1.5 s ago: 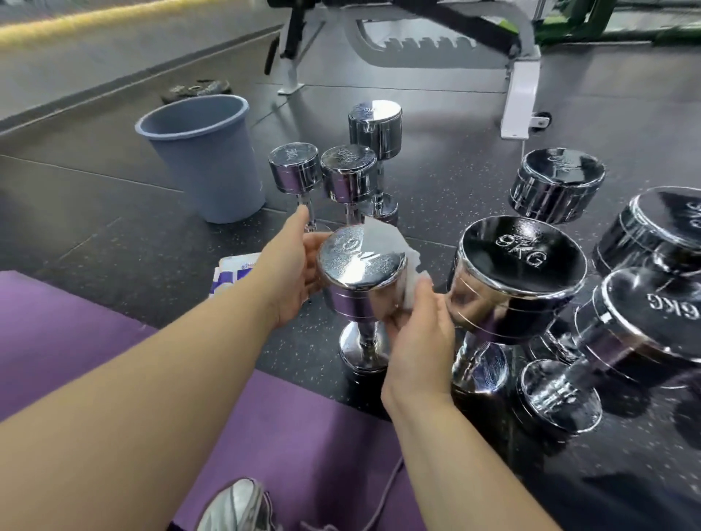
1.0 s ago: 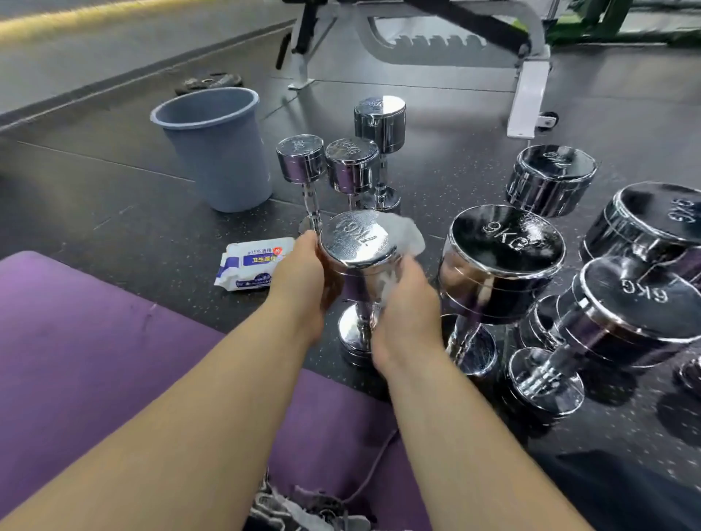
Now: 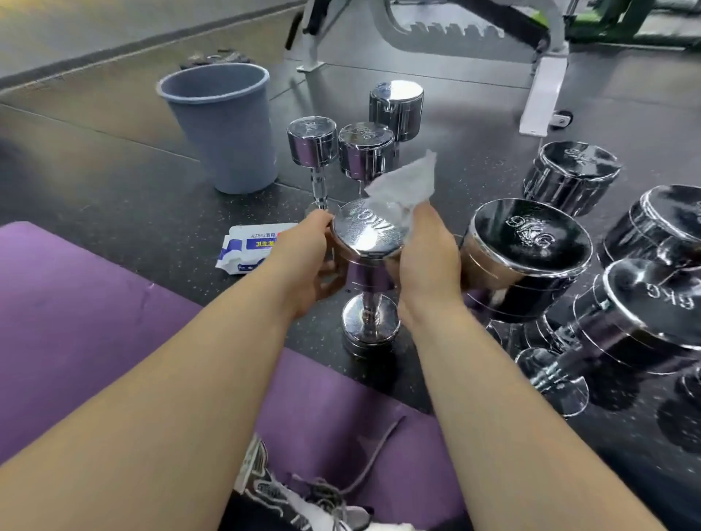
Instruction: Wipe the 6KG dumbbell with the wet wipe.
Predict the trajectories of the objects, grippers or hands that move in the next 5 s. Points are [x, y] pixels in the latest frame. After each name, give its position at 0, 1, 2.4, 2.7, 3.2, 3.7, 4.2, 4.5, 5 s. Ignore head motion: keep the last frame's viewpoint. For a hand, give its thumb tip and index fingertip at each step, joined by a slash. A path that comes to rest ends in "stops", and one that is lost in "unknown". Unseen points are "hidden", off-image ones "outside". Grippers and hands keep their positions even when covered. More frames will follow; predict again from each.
chrome 7KG dumbbell: [370, 279] [274, 274] [269, 286] [267, 285] [319, 285] [286, 286] [279, 285] [269, 285] [270, 285]
white wet wipe: [403, 188] [280, 269] [295, 293] [297, 299] [301, 309] [279, 290] [269, 287] [276, 285] [287, 282]
left hand: [337, 224]/[343, 230] [241, 216]/[254, 265] [288, 287]/[292, 286] [303, 298]/[303, 300] [307, 308]/[305, 301] [270, 293]/[265, 290] [250, 292]/[244, 290] [300, 294]/[303, 284] [296, 296]/[302, 283]
right hand: [412, 207]/[388, 207] [284, 292]/[287, 264] [315, 313]/[319, 249] [318, 308]/[318, 253] [320, 306]/[319, 252] [318, 304]/[316, 250] [319, 308]/[315, 251] stops

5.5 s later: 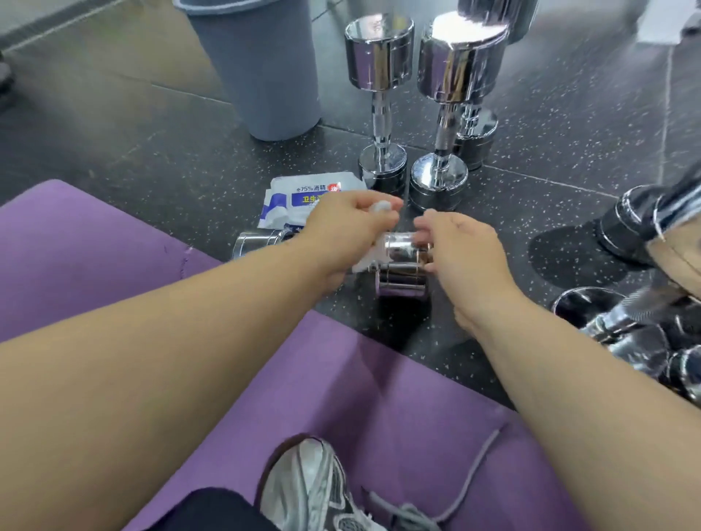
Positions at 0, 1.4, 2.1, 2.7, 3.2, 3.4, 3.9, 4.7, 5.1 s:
chrome 7KG dumbbell: [345, 259] [329, 251] [331, 242] [333, 227] [336, 218] [338, 219] [335, 216] [334, 220] [328, 258]
white wet wipe: [372, 243] [384, 202] [389, 244] [382, 222] [440, 219] [426, 205] [396, 235] [408, 265] [447, 248]
left hand: [397, 215]/[404, 208] [362, 280]/[376, 225] [375, 274]/[378, 220] [371, 248]/[374, 223] [364, 236]/[374, 210] [365, 238]/[373, 213] [367, 235]/[373, 214] [360, 238]/[371, 219] [382, 256]/[372, 271]
right hand: [421, 220]/[410, 235] [378, 206]/[390, 235] [389, 248]/[377, 223] [387, 230]/[378, 205] [426, 228]/[430, 194] [413, 217]/[415, 187] [404, 252]/[399, 208] [405, 260]/[402, 260] [431, 259]/[421, 270]

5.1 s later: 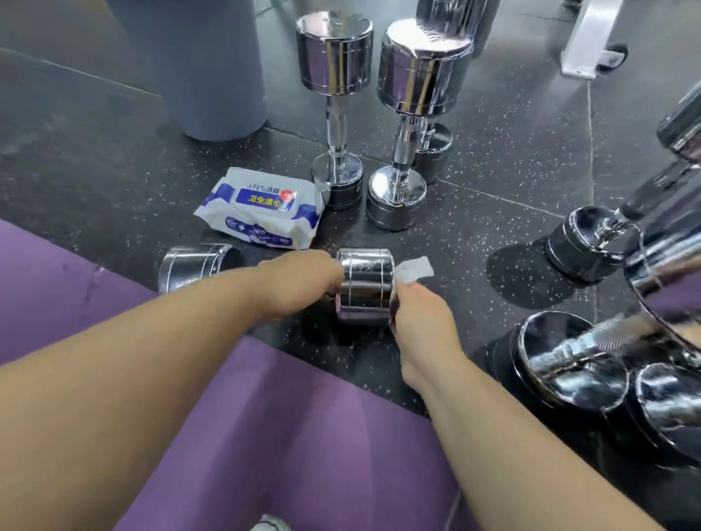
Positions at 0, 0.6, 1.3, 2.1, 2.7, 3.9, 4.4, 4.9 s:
chrome 7KG dumbbell: [279, 284] [284, 309] [357, 273] [354, 281] [349, 282] [417, 275] [362, 255] [350, 285]
white wet wipe: [412, 270] [373, 369] [483, 127] [335, 106] [282, 234] [442, 143] [342, 171] [352, 92]
left hand: [343, 281]/[330, 298] [388, 270]/[343, 322] [311, 150]/[385, 200] [269, 179]/[366, 226] [296, 246]/[313, 210] [444, 147]/[512, 194] [335, 170]/[282, 147] [433, 170]/[398, 134]
right hand: [395, 281]/[385, 295] [397, 353]/[390, 346] [467, 153]/[414, 138] [332, 42]/[327, 135] [369, 138]/[361, 175] [535, 191]/[493, 174] [451, 195]/[396, 170] [465, 196]/[393, 191]

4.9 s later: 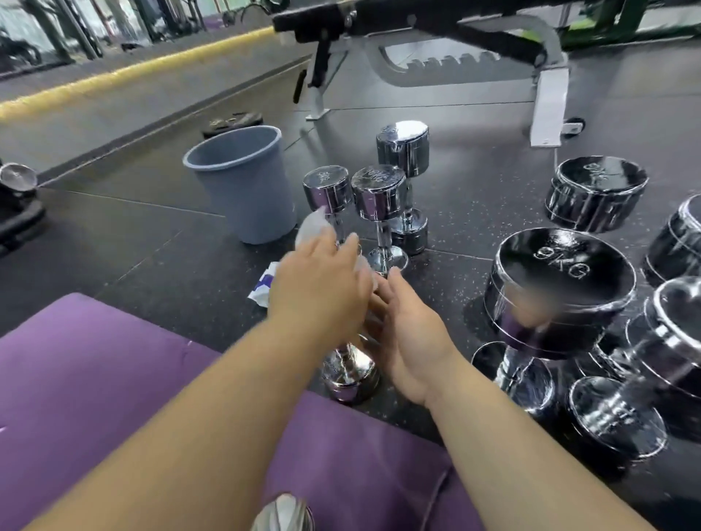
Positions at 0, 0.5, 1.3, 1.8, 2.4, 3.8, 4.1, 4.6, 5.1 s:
white wet wipe: [318, 232] [352, 273] [353, 286] [328, 291] [311, 267] [361, 282] [303, 270] [300, 250] [296, 264]
left hand: [360, 265]/[351, 244] [335, 263]/[318, 253] [371, 279]/[351, 236] [321, 287]/[300, 249] [266, 265]/[274, 231] [254, 261]/[297, 267] [249, 265]/[294, 269] [246, 264]/[281, 263] [252, 267]/[285, 270]
right hand: [386, 274]/[344, 277] [381, 286]/[349, 286] [406, 283]/[374, 285] [387, 305]/[377, 292] [336, 255]/[303, 244] [312, 242]/[324, 272] [278, 296]/[314, 237] [300, 265]/[304, 252] [304, 256]/[310, 253]

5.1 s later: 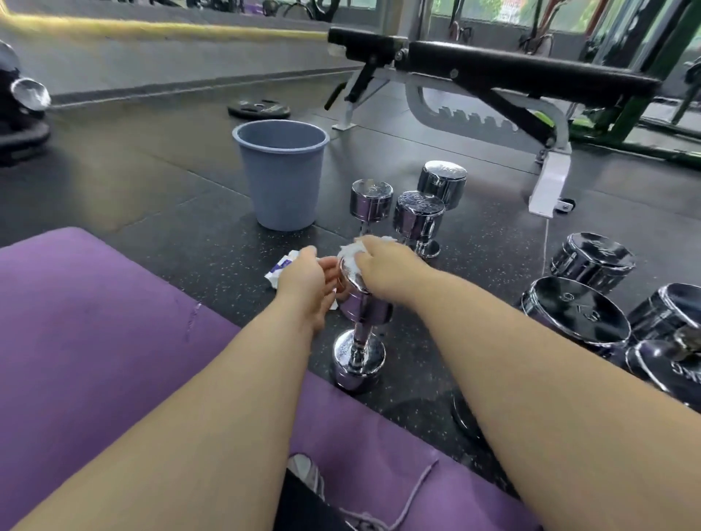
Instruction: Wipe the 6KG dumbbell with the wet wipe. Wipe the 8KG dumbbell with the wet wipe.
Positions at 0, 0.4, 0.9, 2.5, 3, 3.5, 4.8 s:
chrome 7KG dumbbell: [363, 320] [368, 316] [360, 317] hidden [465, 287] [503, 285] [484, 270]
white wet wipe: [352, 256] [406, 311] [410, 348] hidden [505, 239] [563, 276] [439, 226]
left hand: [316, 249]/[344, 259] [376, 245]/[390, 231] [351, 251]/[379, 293] unknown
right hand: [364, 251]/[362, 250] [412, 305]/[400, 291] [418, 307]/[405, 320] unknown

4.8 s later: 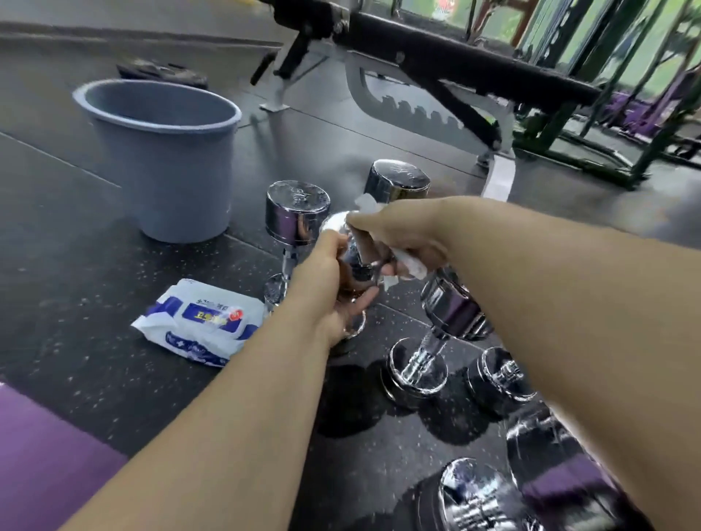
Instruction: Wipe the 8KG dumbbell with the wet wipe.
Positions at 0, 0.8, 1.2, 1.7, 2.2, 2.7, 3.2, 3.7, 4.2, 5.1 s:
chrome 6KG dumbbell: [350, 272] [327, 488] [313, 505] [317, 482] [317, 482] [317, 482] [317, 482] [330, 494] [337, 506] outside
white wet wipe: [396, 257] [411, 467] [351, 403] [417, 371] [346, 356] [434, 413] [404, 458] [366, 454] [333, 437] [358, 527]
left hand: [351, 236]/[361, 247] [336, 400]/[339, 430] [264, 377]/[318, 441] [240, 370]/[298, 411] [253, 363]/[298, 411] [261, 367]/[293, 403] [391, 452]/[381, 437] [354, 450]/[345, 385] [290, 429]/[314, 440] outside/[312, 520]
right hand: [346, 215]/[359, 251] [390, 433]/[373, 438] [321, 495]/[304, 384] [364, 436]/[369, 342] [277, 451]/[295, 341] [397, 469]/[369, 364] [482, 382]/[501, 293] [381, 509]/[366, 483] outside/[372, 508] [363, 507]/[374, 524]

